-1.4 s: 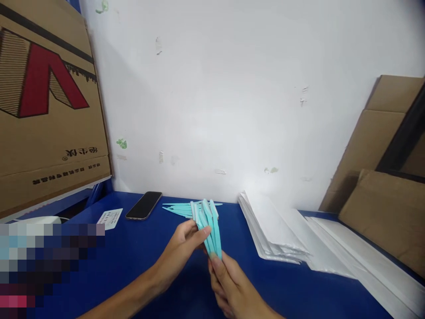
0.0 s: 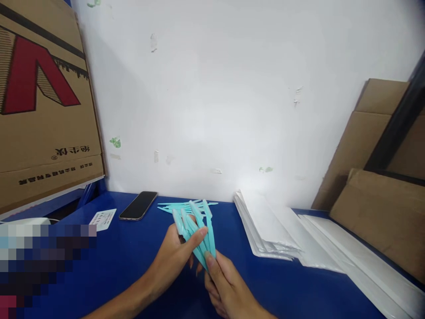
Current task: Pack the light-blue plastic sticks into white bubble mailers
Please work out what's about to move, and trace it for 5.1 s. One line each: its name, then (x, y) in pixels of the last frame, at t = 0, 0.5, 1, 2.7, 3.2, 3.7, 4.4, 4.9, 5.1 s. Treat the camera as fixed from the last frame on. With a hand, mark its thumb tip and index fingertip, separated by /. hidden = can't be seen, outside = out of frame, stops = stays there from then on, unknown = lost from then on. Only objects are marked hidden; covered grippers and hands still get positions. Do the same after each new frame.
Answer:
first bunch of light-blue plastic sticks: (197, 235) (196, 236) (203, 232) (211, 227) stops
few light-blue plastic sticks: hidden hidden hidden (180, 210) hidden hidden (181, 232) (183, 222) (184, 222)
left hand: (209, 227)/(204, 240) (207, 227)/(205, 233) (173, 210)/(198, 210) unknown
right hand: (206, 252)/(199, 270) (209, 251)/(203, 269) (214, 245)/(205, 265) (220, 237)/(208, 255) (218, 238)/(208, 258) (219, 238)/(208, 257) (219, 237)/(208, 254) (217, 241)/(209, 258) (218, 241)/(208, 258)

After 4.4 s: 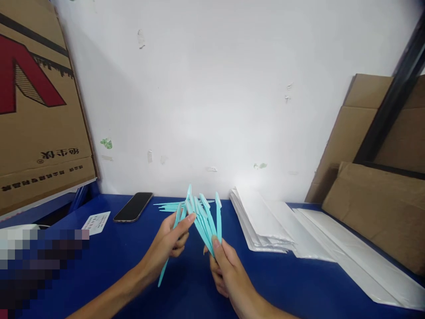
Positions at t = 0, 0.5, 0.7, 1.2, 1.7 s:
first bunch of light-blue plastic sticks: (207, 226) (205, 225) (205, 225) (202, 227) (177, 241)
few light-blue plastic sticks: (176, 232) (178, 222) (178, 222) (179, 225) hidden
left hand: (196, 214)/(187, 225) (197, 219)/(189, 231) (197, 219)/(189, 233) (200, 224)/(196, 228) (198, 229)/(194, 247)
right hand: (214, 235)/(204, 251) (213, 239)/(205, 256) (213, 238)/(204, 255) (211, 240)/(204, 259) (188, 271)/(186, 288)

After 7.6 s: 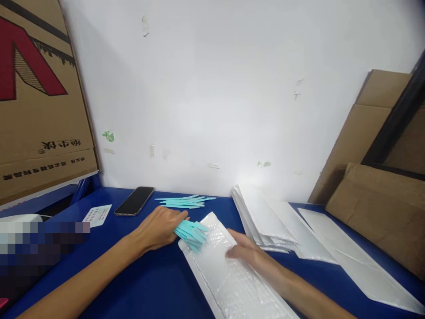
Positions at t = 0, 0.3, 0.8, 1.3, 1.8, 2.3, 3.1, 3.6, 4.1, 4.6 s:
first bunch of light-blue plastic sticks: (188, 232) (186, 227) (191, 233) (191, 247) (192, 254) (195, 245) (202, 238) (203, 235) (205, 235) (216, 218)
white bubble mailer: (229, 276) (228, 276) (227, 281) (221, 276) (217, 294) (225, 293) (228, 289) (229, 288) (227, 287) (234, 276)
left hand: (184, 220)/(180, 227) (170, 217)/(181, 217) (185, 220)/(184, 223) (195, 229)/(184, 238) (195, 233)/(187, 238) (184, 223)/(191, 222) (196, 234)/(203, 239) (192, 212)/(200, 203) (192, 212)/(201, 216) (190, 215)/(200, 203)
right hand: (227, 255)/(212, 238) (228, 256)/(212, 238) (220, 256)/(209, 244) (217, 257)/(206, 250) (215, 272)/(206, 257) (216, 253)/(209, 248) (219, 246)/(214, 246) (220, 242)/(214, 242) (220, 241)/(216, 242) (231, 230)/(224, 226)

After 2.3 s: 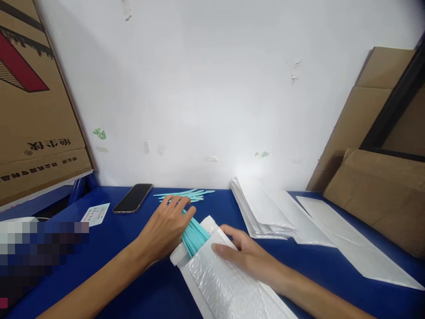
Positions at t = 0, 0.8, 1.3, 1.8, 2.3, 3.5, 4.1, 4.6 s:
first bunch of light-blue plastic sticks: (195, 237) (201, 230) (202, 228) (203, 228) (213, 210) hidden hidden hidden
white bubble mailer: (226, 282) (228, 278) (229, 277) (228, 275) (233, 266) (241, 230) (210, 261) (213, 269)
left hand: (182, 217)/(190, 216) (195, 227)/(202, 231) (190, 206)/(198, 197) (189, 206)/(200, 210) (187, 209)/(197, 196) (235, 287)/(246, 261) (206, 218)/(208, 215) (207, 219)/(209, 223)
right hand: (215, 245)/(209, 240) (218, 238)/(213, 238) (219, 234)/(214, 234) (218, 233)/(215, 233) (229, 221)/(222, 218) (260, 219)/(242, 198) (217, 243)/(211, 243) (230, 217)/(227, 217)

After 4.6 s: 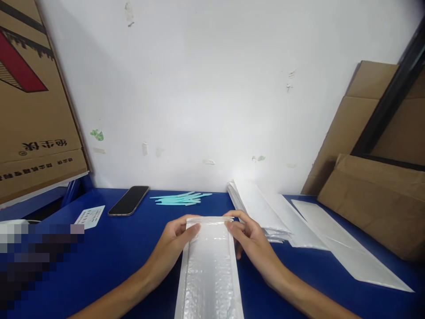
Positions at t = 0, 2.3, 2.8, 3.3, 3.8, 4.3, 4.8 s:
second bunch of light-blue plastic sticks: (180, 198) (180, 198) (180, 198) (180, 198) (186, 198) (190, 198) (191, 201)
white bubble mailer: (209, 273) hidden (307, 222) (299, 222) stops
left hand: (204, 222)/(206, 226) (200, 231)/(205, 233) (200, 233)/(205, 236) (195, 230)/(199, 237) (179, 207)/(183, 191) (187, 203)/(185, 197) (185, 210)/(183, 203)

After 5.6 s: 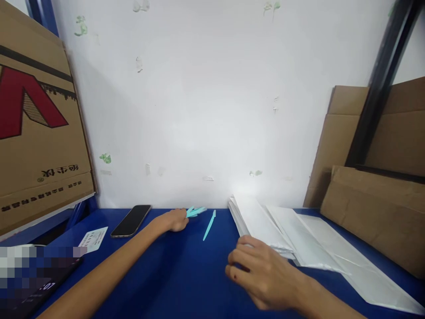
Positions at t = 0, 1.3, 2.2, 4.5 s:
second bunch of light-blue plastic sticks: (190, 214) (189, 241) (205, 255) (203, 251)
left hand: (189, 225)/(188, 220) (204, 223)/(204, 248) (221, 262)/(221, 269) (219, 248)/(219, 259)
right hand: (239, 272)/(229, 278) (225, 239)/(224, 209) (200, 255)/(198, 214) unknown

